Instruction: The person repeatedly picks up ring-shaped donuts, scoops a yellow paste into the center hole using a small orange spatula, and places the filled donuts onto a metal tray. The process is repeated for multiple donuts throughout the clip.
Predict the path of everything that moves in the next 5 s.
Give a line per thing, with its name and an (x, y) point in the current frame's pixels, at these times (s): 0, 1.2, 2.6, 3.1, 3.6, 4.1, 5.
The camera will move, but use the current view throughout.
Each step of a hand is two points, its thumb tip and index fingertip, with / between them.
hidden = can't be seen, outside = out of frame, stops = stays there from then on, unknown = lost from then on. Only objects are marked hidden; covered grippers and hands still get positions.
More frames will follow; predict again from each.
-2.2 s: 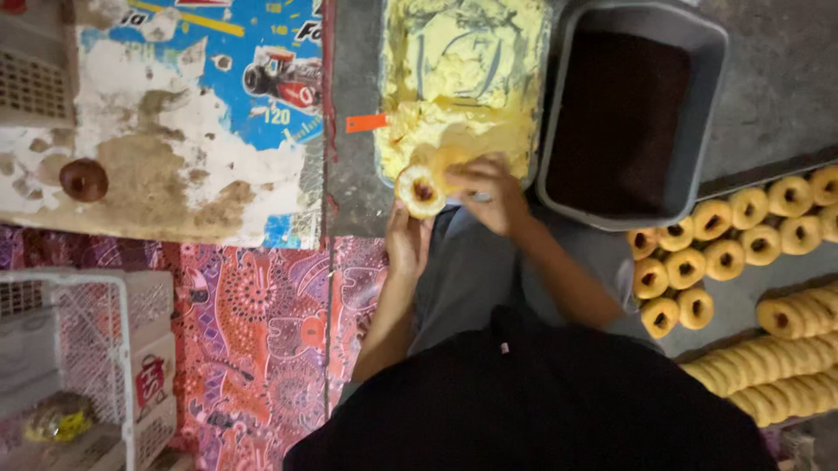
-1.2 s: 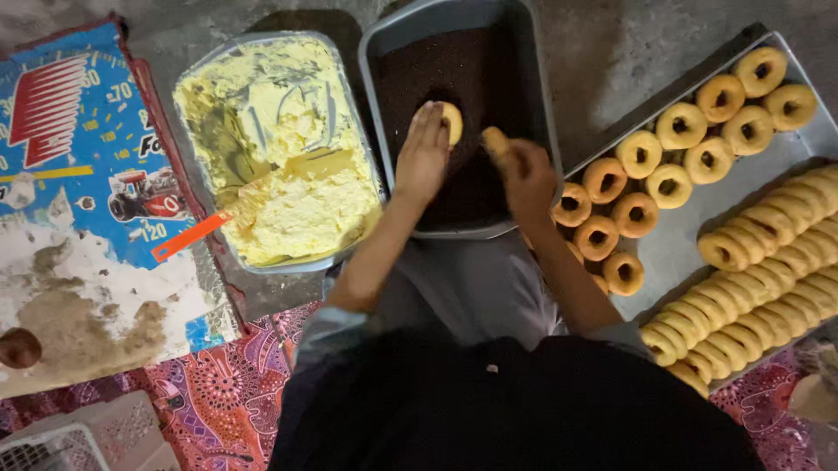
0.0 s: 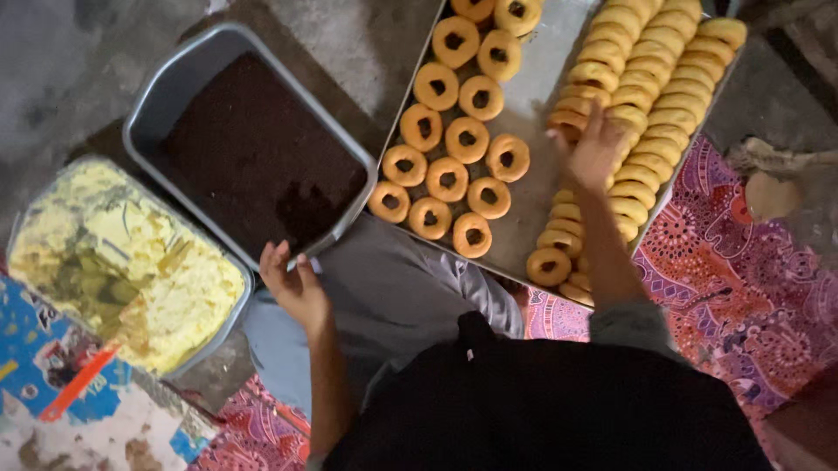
golden ring donut: (576, 110) (322, 323) (329, 193) (341, 206) hidden hidden hidden
golden ring donut: (568, 124) (147, 371) (296, 230) (237, 255) (533, 122) (525, 154) (525, 154)
golden ring donut: hidden hidden (576, 177) (576, 177) (576, 177) (578, 87) (166, 449)
golden ring donut: hidden (595, 177) (595, 177) (595, 177) (595, 177) (575, 102) (159, 329)
left hand: (300, 256)/(287, 245) (246, 394)/(257, 363) (282, 244)/(282, 231) (288, 233)/(303, 218) (296, 217)/(270, 202) (304, 236)/(290, 222) (229, 378)/(234, 357)
right hand: (549, 138)/(583, 104) (218, 323)/(201, 316) (344, 222)/(332, 208) (304, 250)/(287, 239) (537, 123)/(541, 113) (594, 107)/(605, 77) (223, 313)/(208, 307)

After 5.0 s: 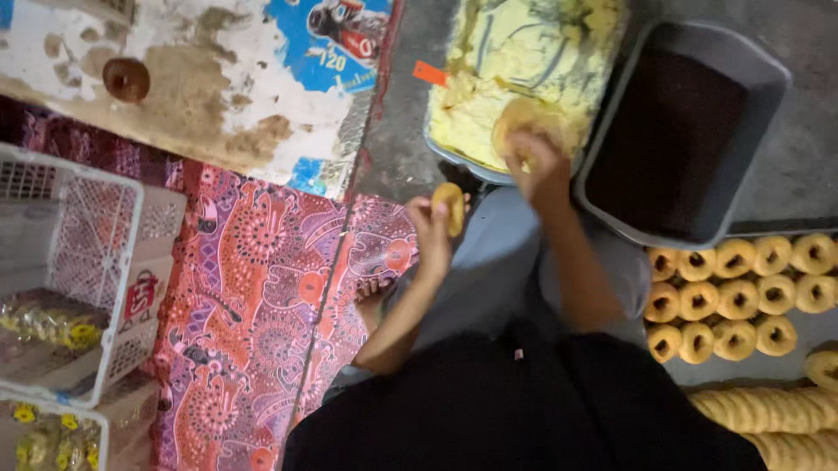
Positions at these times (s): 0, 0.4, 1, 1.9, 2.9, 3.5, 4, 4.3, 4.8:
golden ring donut: (448, 209) (410, 179) (430, 177) (661, 150) hidden hidden hidden hidden hidden
golden ring donut: (521, 130) (419, 168) (472, 140) (712, 167) outside stops
golden ring donut: hidden hidden hidden outside outside (747, 230) (451, 197) (439, 171) (447, 171)
golden ring donut: hidden hidden hidden outside outside (732, 249) (484, 159) (486, 92) (487, 80)
left hand: (441, 203)/(438, 191) (404, 190)/(425, 176) (407, 184)/(425, 170) (580, 152)/(592, 155) (650, 130)/(652, 115) (605, 187)/(627, 202) (433, 197)/(440, 187) (422, 190)/(443, 174) (432, 194)/(447, 174)
right hand: (501, 163)/(510, 149) (453, 201)/(447, 182) (465, 195)/(461, 179) (657, 195)/(668, 179) (784, 273)/(812, 292) (621, 239)/(634, 226) (482, 187)/(491, 164) (499, 140)/(497, 119) (479, 146)/(478, 120)

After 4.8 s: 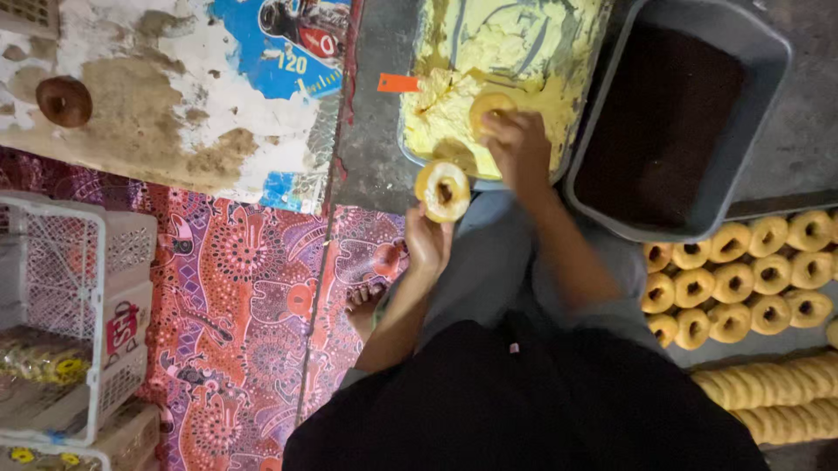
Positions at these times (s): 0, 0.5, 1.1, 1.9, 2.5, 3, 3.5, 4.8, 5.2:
golden ring donut: (443, 191) (533, 190) (736, 114) hidden hidden hidden hidden hidden hidden
golden ring donut: (492, 116) (615, 170) (756, 178) outside outside outside stops
golden ring donut: hidden hidden hidden outside (697, 243) (555, 213) (437, 192) (501, 181) (591, 119)
golden ring donut: outside outside outside outside outside (734, 284) (532, 96) (610, 143) (728, 139)
left hand: (422, 200)/(437, 178) (465, 195)/(479, 174) (613, 131)/(612, 119) (635, 138)/(633, 107) (632, 156)/(638, 133) (594, 198)/(615, 197) (410, 184)/(442, 173) (500, 173)/(519, 156) (639, 127)/(632, 108)
right hand: (473, 155)/(473, 128) (539, 199)/(550, 180) (674, 201)/(674, 183) (828, 198)/(824, 202) (806, 285)/outside (620, 241)/(636, 226) (503, 129)/(507, 106) (558, 184)/(564, 164) (668, 166)/(671, 156)

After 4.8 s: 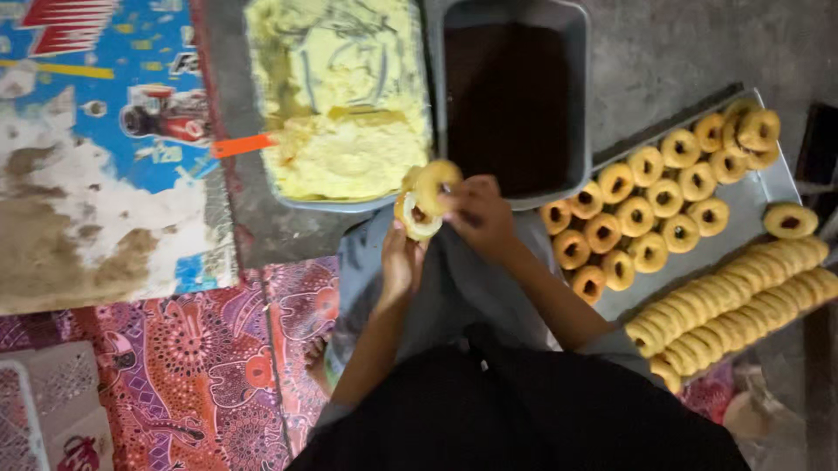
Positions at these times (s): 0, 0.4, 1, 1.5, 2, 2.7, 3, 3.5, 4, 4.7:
golden ring donut: (418, 213) (476, 133) (483, 143) hidden hidden hidden hidden hidden hidden hidden
golden ring donut: (437, 187) (541, 144) (548, 127) (719, 159) (679, 162) stops
golden ring donut: hidden hidden hidden hidden hidden (619, 266) (466, 266) (331, 262) (331, 250) (348, 243)
golden ring donut: (790, 220) (790, 220) (790, 220) (790, 220) (756, 184) (652, 289) (520, 306) (294, 192) (284, 227) (340, 203)
left hand: (394, 219)/(409, 197) (497, 138)/(486, 124) (487, 140)/(490, 136) (485, 153)/(475, 134) (482, 145)/(466, 121) (533, 266)/(543, 260) (441, 251)/(459, 246) (304, 269)/(322, 250) (300, 260)/(318, 233) (326, 262)/(337, 230)
right hand: (445, 213)/(441, 195) (539, 159)/(539, 149) (563, 135)/(567, 119) (717, 163)/(720, 160) (718, 197)/(726, 200) (598, 283)/(617, 272) (487, 274)/(494, 249) (346, 199)/(333, 183) (341, 247)/(322, 229) (374, 218)/(370, 196)

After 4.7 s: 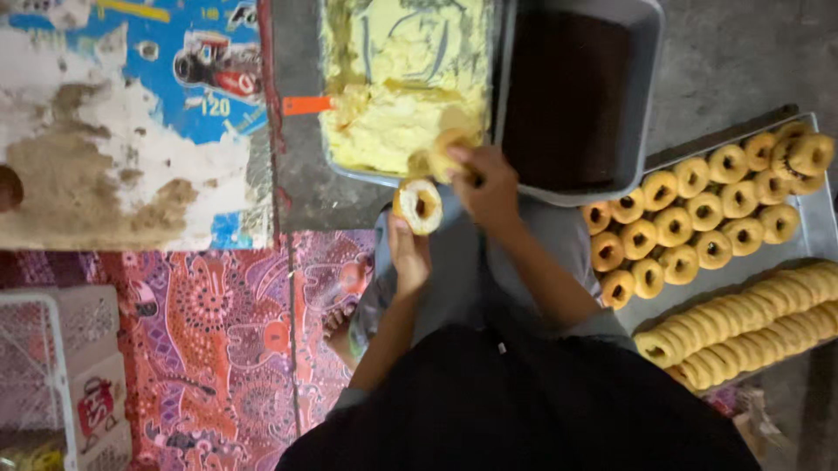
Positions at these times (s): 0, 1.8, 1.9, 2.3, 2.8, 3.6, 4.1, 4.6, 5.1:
golden ring donut: (450, 154) (706, 140) (787, 178) (801, 181) (794, 190) (780, 209) stops
golden ring donut: hidden hidden hidden hidden hidden (468, 255) (344, 227) (335, 191) (330, 193)
golden ring donut: hidden hidden hidden hidden hidden (523, 271) (352, 114) (325, 146) (325, 177)
left hand: (397, 219)/(408, 191) (532, 131)/(532, 112) (525, 127)/(523, 103) (508, 125)/(500, 103) (526, 134)/(514, 111) (454, 228)/(477, 222) (311, 227)/(337, 205) (300, 196)/(326, 174) (307, 198)/(330, 179)
right hand: (452, 184)/(454, 161) (647, 162)/(653, 147) (724, 187)/(729, 182) (770, 189)/(771, 192) (686, 266)/(694, 259) (502, 255)/(501, 235) (369, 158)/(361, 137) (348, 195)/(332, 173) (359, 207)/(341, 191)

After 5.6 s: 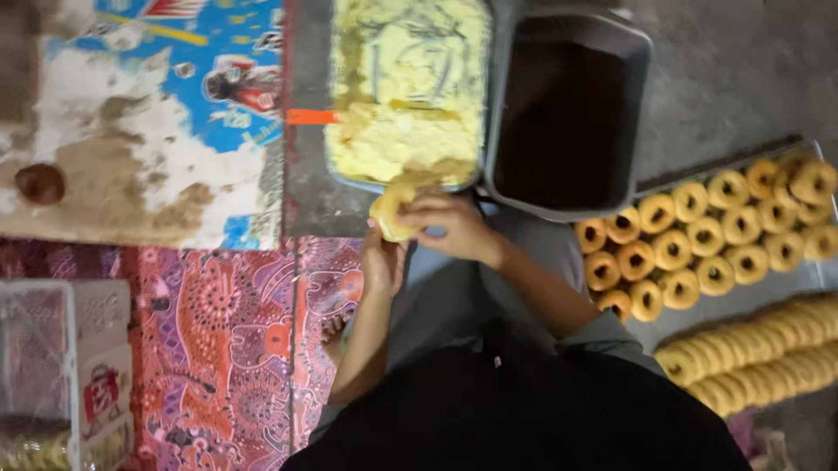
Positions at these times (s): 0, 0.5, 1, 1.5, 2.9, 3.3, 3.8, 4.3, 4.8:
golden ring donut: (385, 218) (519, 135) (512, 159) hidden hidden hidden hidden hidden hidden
golden ring donut: (399, 209) (558, 167) (535, 145) (720, 171) (746, 197) stops
golden ring donut: hidden hidden hidden hidden (392, 272) (350, 252) (349, 240) (360, 241) (474, 183)
golden ring donut: hidden hidden hidden hidden (411, 287) (363, 158) (359, 195) (379, 206) (521, 184)
left hand: (372, 218)/(392, 204) (519, 143)/(517, 126) (500, 159)/(512, 155) (469, 163)/(461, 142) (369, 268)/(380, 250) (320, 256)/(344, 237) (325, 248)/(341, 226) (338, 253)/(354, 230) (464, 188)/(468, 176)
right hand: (433, 214)/(422, 195) (562, 174)/(566, 162) (546, 157)/(562, 136) (732, 179)/(732, 179) (415, 295)/(410, 275) (367, 184)/(360, 162) (359, 242)/(346, 221) (384, 241)/(374, 221) (509, 197)/(518, 185)

